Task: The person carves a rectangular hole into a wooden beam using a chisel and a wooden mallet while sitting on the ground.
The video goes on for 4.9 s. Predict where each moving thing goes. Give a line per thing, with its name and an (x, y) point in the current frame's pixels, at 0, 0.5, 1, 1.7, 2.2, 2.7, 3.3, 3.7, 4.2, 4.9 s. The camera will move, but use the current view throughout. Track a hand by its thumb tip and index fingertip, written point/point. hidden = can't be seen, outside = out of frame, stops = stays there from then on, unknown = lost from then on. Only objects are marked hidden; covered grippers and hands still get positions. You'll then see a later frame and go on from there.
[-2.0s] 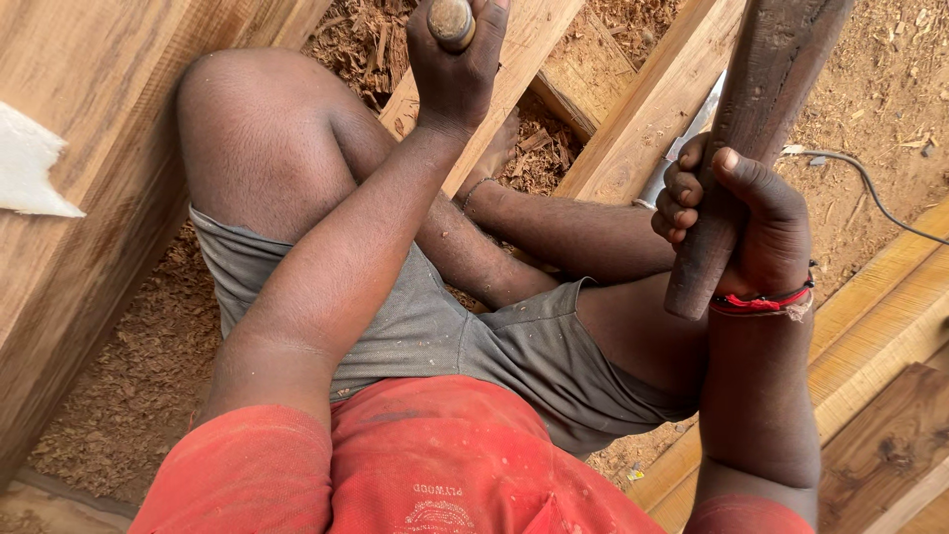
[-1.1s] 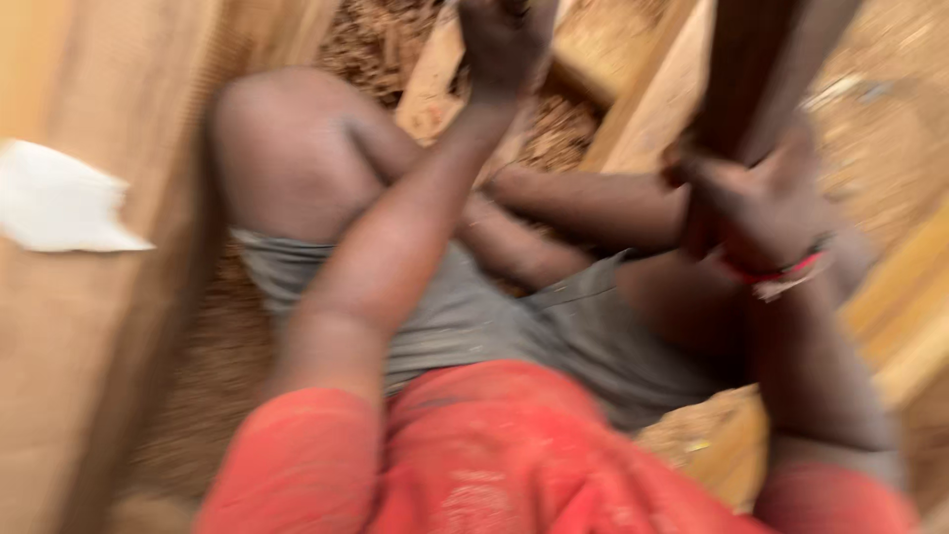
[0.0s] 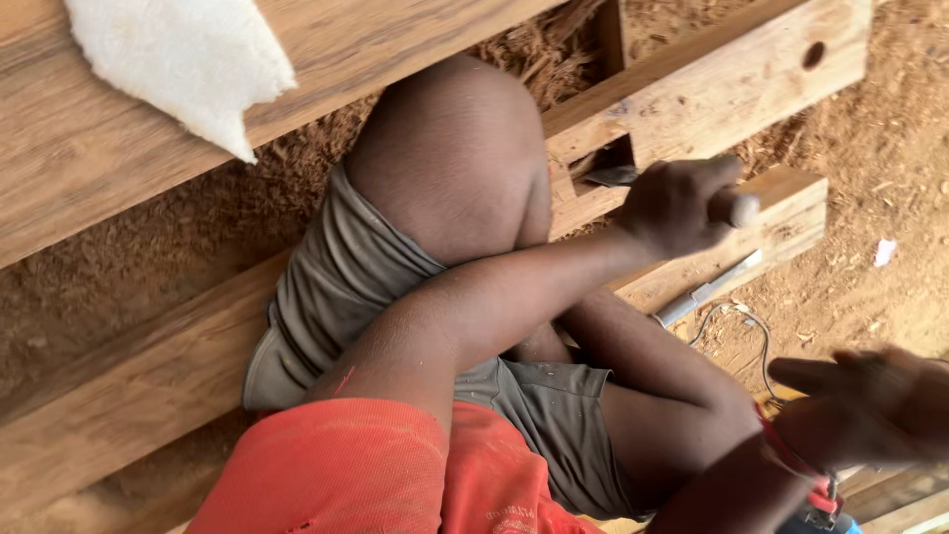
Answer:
wooden-handled chisel: (682, 196) (670, 188) (653, 99) (606, 184) (585, 186) (656, 218) (649, 196) (655, 100) (661, 198) (649, 161)
dark wooden mallet: (897, 398) (886, 356) (794, 208) (729, 252) (771, 313) (826, 392) (865, 376) (820, 201) (831, 283) (707, 217)
left hand: (747, 192)/(715, 184) (706, 201)/(698, 182) (697, 89)/(665, 67) (687, 200)/(663, 204) (679, 207)/(662, 196) (709, 222)/(686, 210) (685, 198)/(670, 190) (682, 117)/(667, 88) (697, 207)/(687, 195) (686, 172)/(680, 148)
right hand: (847, 326)/(878, 329) (797, 304)/(804, 326) (684, 297)/(701, 300) (729, 327)/(763, 326) unknown

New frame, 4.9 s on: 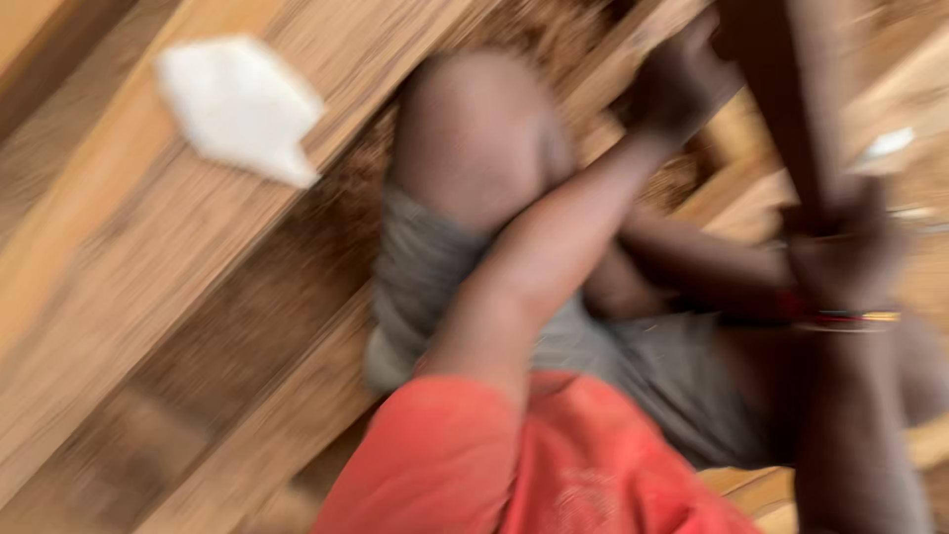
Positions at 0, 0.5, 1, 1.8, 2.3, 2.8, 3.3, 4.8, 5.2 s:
wooden-handled chisel: (690, 67) (756, 116) (780, 142) (657, 85) (731, 94) (728, 97) (726, 92) (656, 112) (668, 93)
dark wooden mallet: (793, 104) (885, 152) (775, 120) (656, 226) stops
left hand: (735, 61)/(721, 39) (836, 134)/(856, 68) (887, 150)/(881, 125) (795, 70)/(760, 70) (808, 84)/(763, 91) (779, 93)/(751, 88) (781, 96)/(758, 82) (752, 110)/(727, 96) (785, 123)/(765, 93)
right hand: (776, 215)/(825, 218) (822, 201)/(814, 213) (749, 235)/(751, 216) (689, 13)/(698, 4) (694, 7)/(701, 5) (715, 83)/(725, 59) outside unknown

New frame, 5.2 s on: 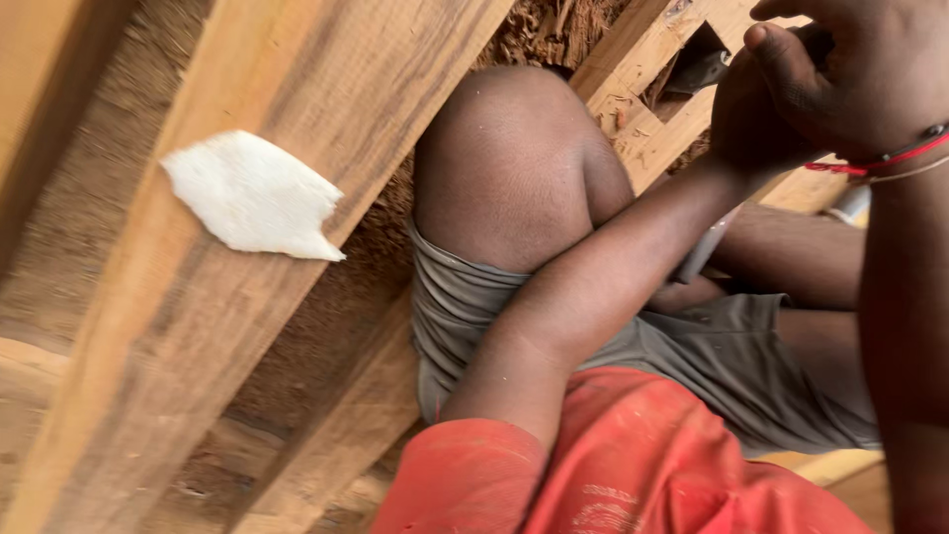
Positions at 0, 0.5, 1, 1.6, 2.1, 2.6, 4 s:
wooden-handled chisel: (719, 64) (726, 57) (780, 55) (706, 65) (800, 95) outside outside
left hand: (870, 91)/(844, 55) (902, 36)/(869, 2) (875, 51)/(854, 13) (873, 57)/(832, 21) (911, 79)/(886, 69) outside outside
right hand: (770, 40)/(777, 26) outside outside (744, 19)/(753, 22) (888, 115)/(912, 53) (687, 159)/(828, 109) (645, 174)/(611, 137)

